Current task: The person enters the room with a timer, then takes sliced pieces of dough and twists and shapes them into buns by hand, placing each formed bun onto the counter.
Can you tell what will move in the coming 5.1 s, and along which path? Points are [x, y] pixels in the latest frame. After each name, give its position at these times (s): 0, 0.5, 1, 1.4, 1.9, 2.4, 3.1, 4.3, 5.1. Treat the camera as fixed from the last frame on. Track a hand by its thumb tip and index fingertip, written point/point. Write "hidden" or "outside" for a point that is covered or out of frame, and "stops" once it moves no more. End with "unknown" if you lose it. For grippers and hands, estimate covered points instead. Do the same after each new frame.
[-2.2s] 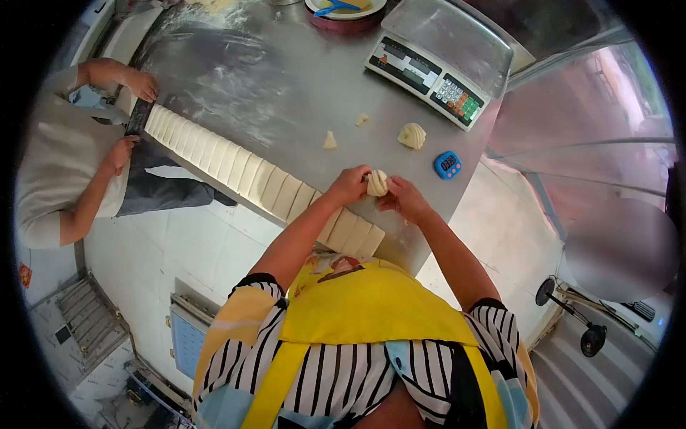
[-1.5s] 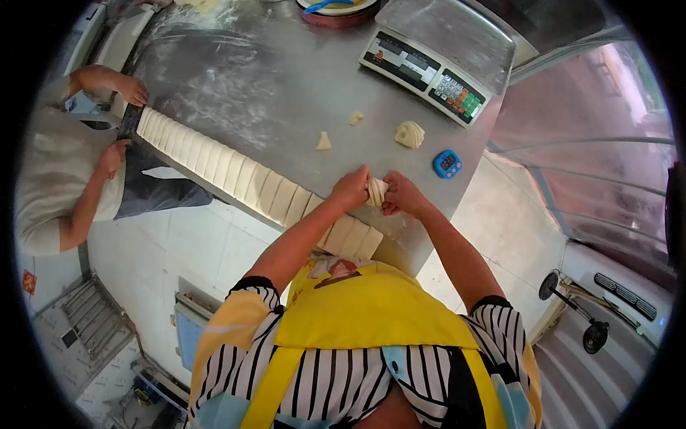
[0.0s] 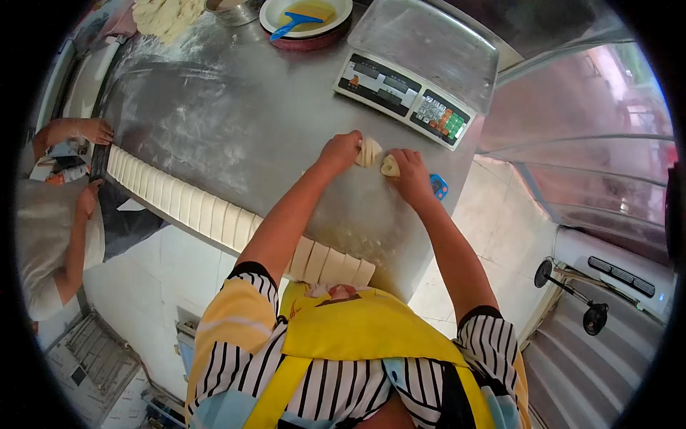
dough piece for a bun: [363, 275] [363, 275] [363, 275] [363, 273] [360, 276] [361, 247] [358, 249] [366, 227] [365, 226]
small dough scrap: hidden [337, 139] [309, 176] [283, 120] stops
triangular dough scrap: hidden hidden [308, 180] [267, 124] stops
left hand: [358, 146]/[358, 138] [335, 152]/[334, 129] [301, 176]/[301, 163] [289, 184]/[286, 158] [314, 254]/[348, 272] [353, 255]/[352, 244] [354, 243]/[351, 236] [360, 228]/[358, 221] [358, 226]/[354, 215]
right hand: [391, 180]/[392, 152] [380, 205]/[385, 181] [370, 253]/[371, 236] [366, 280]/[369, 263] [373, 289]/[365, 265] [370, 264]/[375, 247] [373, 282]/[365, 262] [372, 234]/[371, 232] [376, 234]/[377, 228]

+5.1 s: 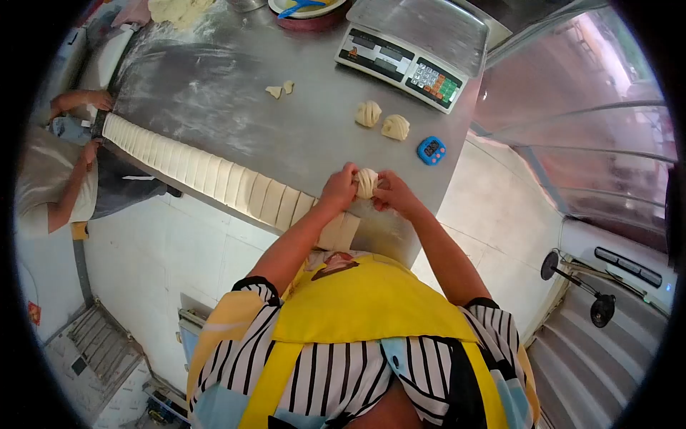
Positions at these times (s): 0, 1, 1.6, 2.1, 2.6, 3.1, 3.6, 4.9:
dough piece for a bun: [366, 183] [338, 118] [341, 105] stops
dough piece for a bun: [347, 232] [347, 232] [344, 235] [359, 200] [372, 195] [367, 209] [375, 208] [367, 192]
left hand: [358, 183]/[354, 172] [330, 120]/[330, 113] [340, 193]/[348, 199] [342, 197]/[350, 195] [355, 196]/[351, 185] [362, 203]/[362, 201] [368, 208]/[370, 198] [362, 193]/[356, 185]
right hand: [375, 188]/[376, 183] [368, 192]/[371, 183] [347, 242]/[347, 221] [366, 216]/[367, 197] [381, 204]/[384, 184] [387, 225]/[375, 209] [380, 193]/[373, 195] [377, 193]/[381, 186]

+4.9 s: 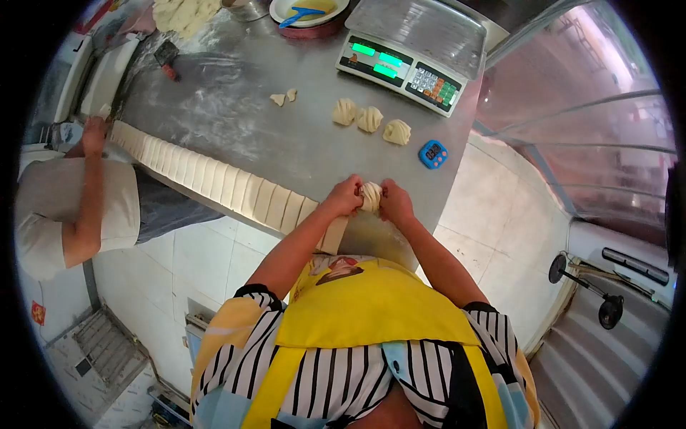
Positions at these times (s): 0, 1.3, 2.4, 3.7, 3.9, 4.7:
dough piece for a bun: [370, 196] [316, 109] stops
dough piece for a bun: [334, 235] [334, 235] [361, 193] [382, 196] [380, 195] [370, 202]
left hand: [364, 197]/[359, 189] [309, 111]/[309, 108] [345, 194]/[349, 190] [373, 200]/[373, 190] [371, 196]/[372, 187] [365, 204]/[361, 196]
right hand: [379, 197]/[384, 191] [359, 206]/[360, 199] [364, 205]/[365, 190] [378, 187]/[373, 194] [384, 186]/[378, 196] [379, 203]/[382, 194]

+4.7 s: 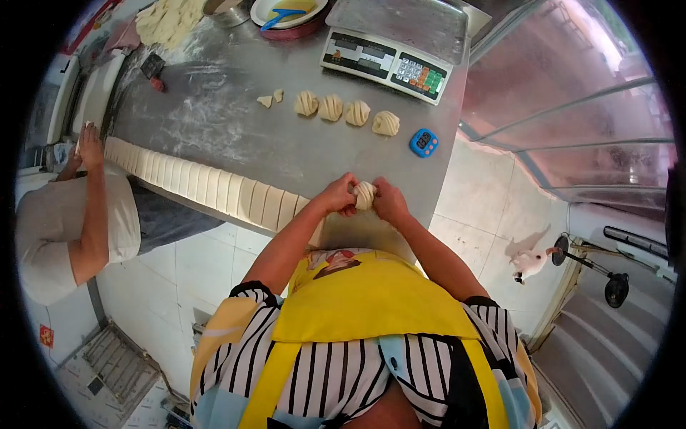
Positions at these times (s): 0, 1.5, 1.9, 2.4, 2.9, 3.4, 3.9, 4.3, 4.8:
blue digital timer: [423, 143] [416, 139] [386, 195] [388, 200] [384, 209] [401, 187] stops
dough piece for a bun: [364, 195] [379, 157] [411, 147] [412, 135] stops
dough piece for a bun: [315, 224] [315, 224] [315, 224] [315, 224] [315, 224] [315, 224] [312, 228] [309, 195] [317, 188]
left hand: [359, 197]/[355, 190] [371, 153]/[365, 151] [400, 142]/[396, 144] [353, 151]/[353, 142] [307, 203]/[304, 188] [284, 239]/[281, 226] [281, 189]/[285, 182] [271, 182]/[299, 186] [304, 182]/[312, 184]
right hand: [373, 196]/[376, 187] [409, 152]/[420, 117] [391, 205]/[400, 172] [412, 148]/[421, 117] [397, 226]/[383, 187] [410, 183]/[423, 156] [311, 227]/[316, 211] [317, 201]/[317, 184] [327, 198]/[322, 185]

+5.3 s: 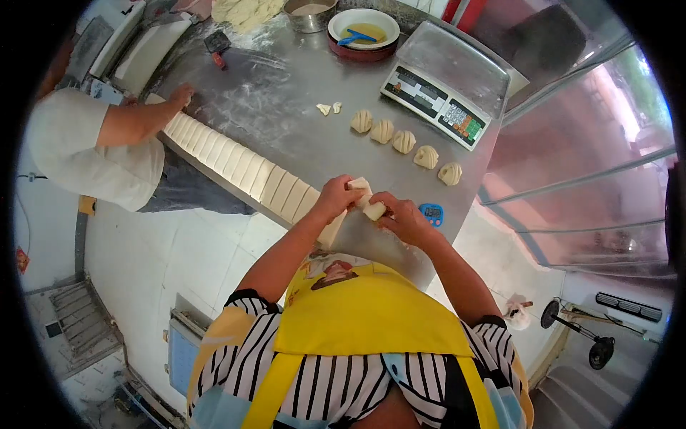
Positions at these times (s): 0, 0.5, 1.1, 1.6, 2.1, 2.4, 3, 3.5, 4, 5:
blue digital timer: [431, 214] [431, 214] [431, 214] [431, 214] [431, 214] [423, 213] [421, 238] stops
dough piece for a bun: [367, 199] [374, 207] [384, 211] [384, 212] [386, 212] [386, 209] [438, 196] stops
dough piece for a bun: [331, 230] [331, 230] [331, 230] [331, 230] [331, 230] [331, 230] [331, 227] [330, 225] [326, 233] [344, 199]
left hand: [362, 193]/[359, 187] [368, 202]/[367, 194] [377, 210]/[380, 204] [375, 209]/[378, 202] [375, 203]/[375, 200] [379, 205]/[378, 201] [428, 193]/[426, 187] [306, 174]/[310, 168] [326, 199]/[337, 204] [334, 190]/[344, 196]
right hand: [378, 218]/[373, 200] [379, 193]/[371, 198] [390, 214]/[390, 216] [390, 218]/[393, 213] [394, 216]/[401, 211] [418, 217]/[423, 193] [423, 227]/[441, 208] [340, 225]/[349, 210] [339, 232]/[343, 215] [357, 209]/[355, 193]

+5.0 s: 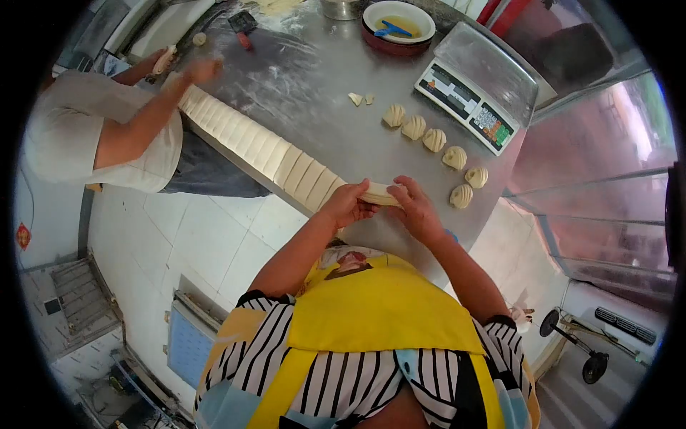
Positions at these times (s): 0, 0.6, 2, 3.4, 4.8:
dough piece for a bun: [379, 194] [387, 194] [401, 196] [446, 177] [441, 178]
left hand: [369, 184]/[377, 191] [385, 190]/[384, 185] [393, 198]/[393, 189] [433, 173]/[435, 167] [372, 179]/[378, 179]
right hand: [393, 205]/[394, 189] [394, 207]/[394, 191] [409, 200]/[411, 196] [467, 237]/[467, 233] [391, 190]/[397, 179]

